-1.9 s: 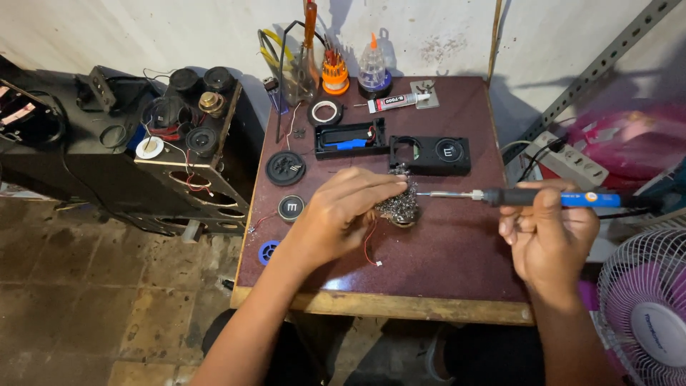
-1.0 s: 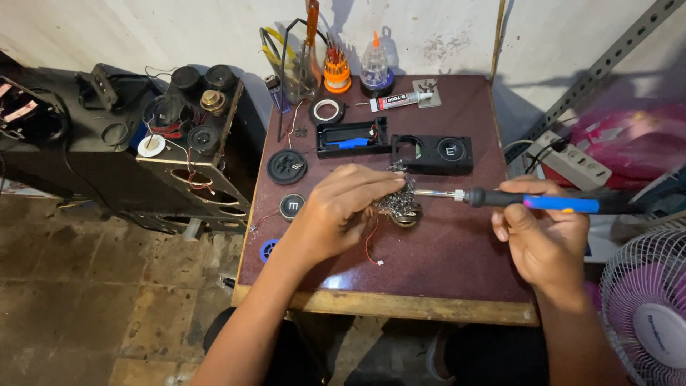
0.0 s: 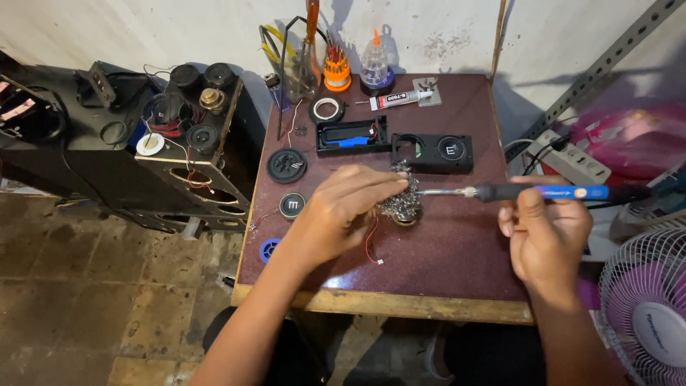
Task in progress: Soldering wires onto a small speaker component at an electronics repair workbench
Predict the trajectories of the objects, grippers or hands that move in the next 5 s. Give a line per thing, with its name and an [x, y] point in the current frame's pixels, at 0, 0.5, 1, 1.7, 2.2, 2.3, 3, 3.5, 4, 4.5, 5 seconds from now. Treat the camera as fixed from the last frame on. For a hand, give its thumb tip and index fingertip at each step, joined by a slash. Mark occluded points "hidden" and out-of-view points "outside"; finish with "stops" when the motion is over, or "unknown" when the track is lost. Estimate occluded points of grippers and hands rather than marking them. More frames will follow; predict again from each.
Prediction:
blue and black soldering iron: [514, 192] [516, 190] [507, 194] [538, 183] [535, 184] [536, 182] [537, 181] [527, 136] [493, 93] [515, 90] [511, 92]
steel wool ball: [399, 197] [395, 197] [400, 203] [287, 153] [334, 173] [341, 170] [344, 165] stops
white glue tube: [400, 99] [400, 99] [400, 99] [400, 99] [400, 99] [400, 99] [400, 99] [400, 99] [400, 99] [423, 94] [421, 53]
left hand: [371, 199]/[403, 185] [363, 198]/[399, 183] [369, 204]/[405, 190] [296, 164]/[280, 132] [346, 183]/[330, 148] [343, 184]/[331, 148] [378, 228]/[363, 237] [381, 237]/[365, 234] [368, 169]/[369, 168] [406, 103]/[404, 96] [419, 72]/[422, 41]
right hand: [525, 190]/[519, 185] [533, 190]/[527, 184] [516, 193]/[511, 187] [563, 185]/[546, 202] [562, 185]/[545, 176] [563, 183]/[545, 176] [564, 181]/[545, 174] [541, 134]/[528, 142] [499, 90]/[496, 98] [528, 92]/[521, 99] [524, 94]/[519, 101]

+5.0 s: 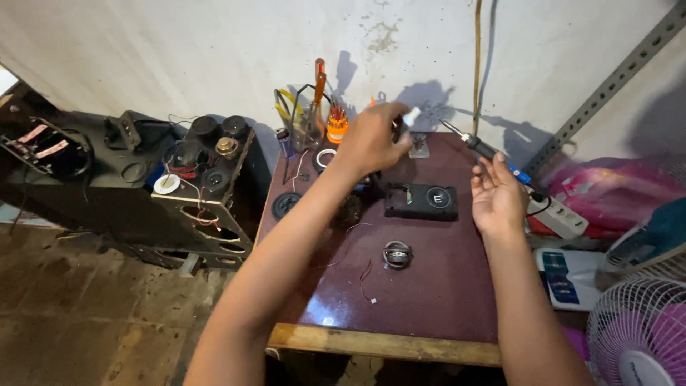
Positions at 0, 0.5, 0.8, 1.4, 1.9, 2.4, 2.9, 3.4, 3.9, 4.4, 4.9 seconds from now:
blue and black soldering iron: [487, 151] [474, 149] [459, 155] [453, 156] stops
white glue tube: [408, 119] [263, 70] [274, 87] [277, 95] [277, 93] [283, 90] [277, 93] [281, 101] [285, 111] stops
left hand: [407, 134]/[409, 110] [274, 77]/[269, 71] [289, 95]/[280, 84] [286, 100]/[275, 90] [286, 99]/[276, 90] [294, 92]/[287, 92] [293, 95]/[285, 91] [289, 108]/[278, 94] [275, 113]/[273, 93] [268, 206]/[264, 191] [369, 278]/[360, 269]
right hand: [497, 154]/[494, 159] [483, 154]/[482, 157] [471, 156]/[468, 159] [464, 157]/[461, 158] [465, 157]/[463, 160] [464, 158]/[462, 157] [471, 140]/[476, 143] [526, 136]/[527, 137] [531, 177]/[533, 173] [422, 239]/[418, 225] [421, 237]/[420, 229]

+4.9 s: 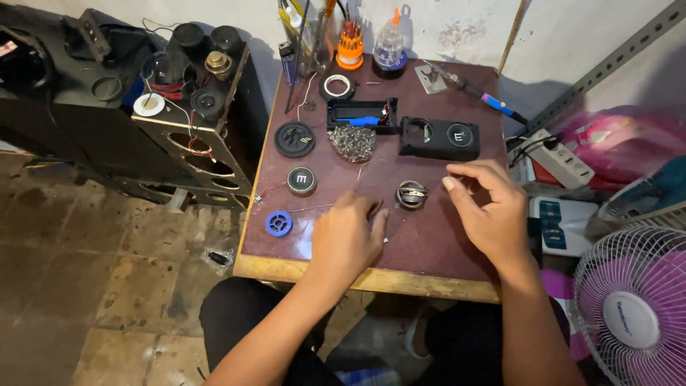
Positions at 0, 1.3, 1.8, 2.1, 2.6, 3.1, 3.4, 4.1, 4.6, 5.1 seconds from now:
red wire with white connector: [379, 220] [416, 238] [417, 238] [419, 236] [417, 238] [422, 239] [413, 239] [414, 240] [417, 242] [407, 243]
left hand: [384, 217]/[374, 208] [420, 246]/[419, 239] [417, 245]/[416, 238] [417, 244]/[416, 237] [417, 244]/[415, 237] [424, 245]/[422, 239] [417, 241]/[414, 237] [416, 242]/[414, 238] [421, 244]/[419, 242] [418, 242]/[417, 249]
right hand: [448, 176]/[448, 166] [433, 233]/[429, 218] [440, 226]/[435, 220] [438, 227]/[439, 224] [433, 234]/[436, 229] [430, 237]/[433, 237] [444, 237]/[448, 239] [432, 233]/[438, 228] [433, 235]/[435, 236] [421, 237]/[428, 237]

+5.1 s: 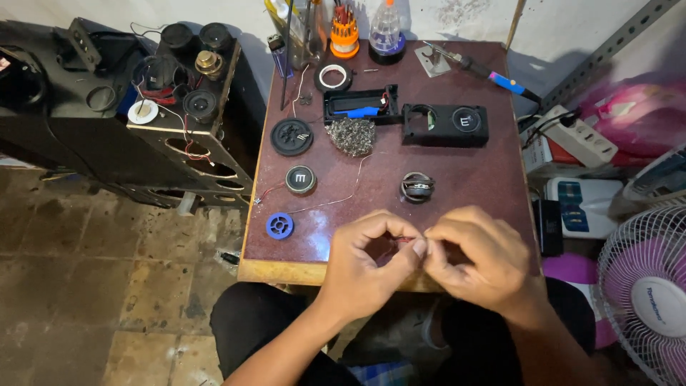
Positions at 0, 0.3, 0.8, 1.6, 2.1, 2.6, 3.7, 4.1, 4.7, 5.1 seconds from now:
red wire with white connector: [413, 240] [415, 235] [417, 236] [428, 236] [418, 237] [428, 242] [442, 248] [442, 249] [447, 252] [448, 241]
left hand: [421, 242]/[421, 249] [419, 243]/[418, 235] [422, 245]/[416, 235] [424, 239]/[420, 226] [422, 233]/[423, 222] [433, 247]/[434, 242] [442, 263]/[451, 263] [445, 263]/[454, 263] [449, 269]/[459, 273] [451, 265]/[453, 263]
right hand: [425, 236]/[433, 235] [459, 264]/[451, 274] [433, 238]/[436, 226] [441, 231]/[436, 229] [431, 232]/[431, 219] [436, 238]/[433, 233] [478, 196]/[459, 197] [453, 247]/[435, 244] [447, 254]/[446, 262] [451, 229]/[446, 235]

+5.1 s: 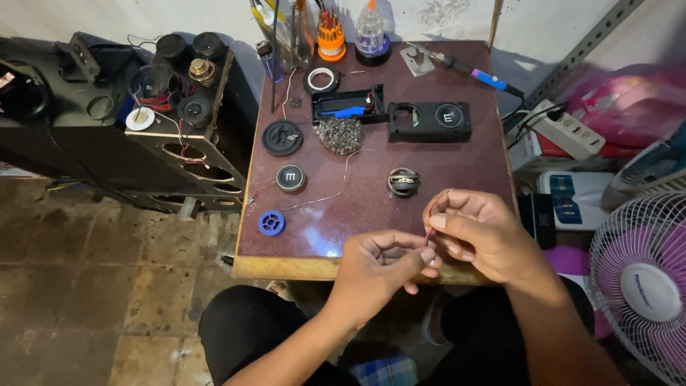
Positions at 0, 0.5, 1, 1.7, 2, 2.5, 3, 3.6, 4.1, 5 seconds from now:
red wire with white connector: [430, 229] [439, 228] [436, 220] [430, 221] [426, 221] [428, 221] [424, 216] [411, 215] [407, 207] [428, 218]
left hand: [431, 251]/[435, 250] [435, 253]/[436, 241] [439, 267]/[437, 231] [422, 239]/[425, 243] [421, 241]/[417, 250] [422, 243]/[421, 244] [400, 232]/[406, 226] [416, 222]/[417, 215] [401, 212]/[404, 208] [420, 236]/[423, 226]
right hand: [432, 218]/[428, 224] [441, 210]/[439, 223] [439, 202]/[440, 210] [438, 205]/[442, 214] [428, 207]/[432, 207] [430, 198]/[436, 202] [443, 207]/[441, 209] [420, 210]/[418, 212] [425, 246]/[415, 221] [437, 197]/[434, 199]

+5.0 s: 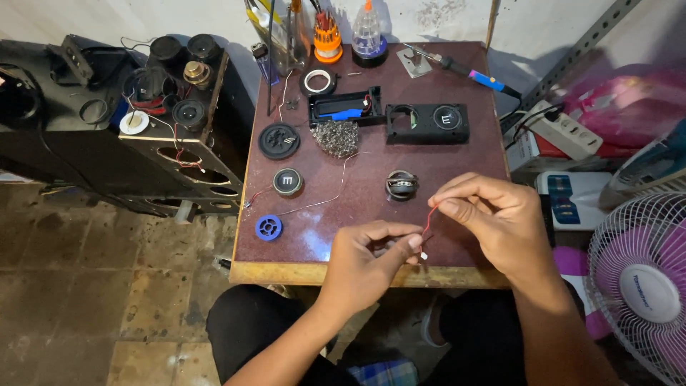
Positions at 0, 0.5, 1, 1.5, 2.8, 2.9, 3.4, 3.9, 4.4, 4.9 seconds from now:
blue and black soldering iron: [460, 69] [460, 69] [460, 69] [460, 69] [460, 69] [460, 69] [460, 65] [479, 52] [492, 105] [526, 95]
red wire with white connector: [428, 223] [425, 220] [415, 236] [406, 228] [386, 226] [388, 226] [388, 237] stops
left hand: [419, 240]/[422, 230] [413, 239]/[422, 233] [399, 246]/[406, 248] [393, 242]/[394, 234] [384, 232]/[378, 237] [384, 232]/[376, 238] [381, 228]/[380, 228] [380, 216]/[381, 207] [512, 127]/[482, 118] [542, 104]/[530, 120]
right hand: [436, 201]/[433, 203] [439, 200]/[437, 208] [441, 215]/[440, 229] [422, 211]/[417, 213] [488, 133]/[484, 133] [495, 102]/[496, 100] [470, 78]/[472, 69] [485, 66]/[493, 54] [513, 114]/[511, 110] [528, 169]/[519, 170]

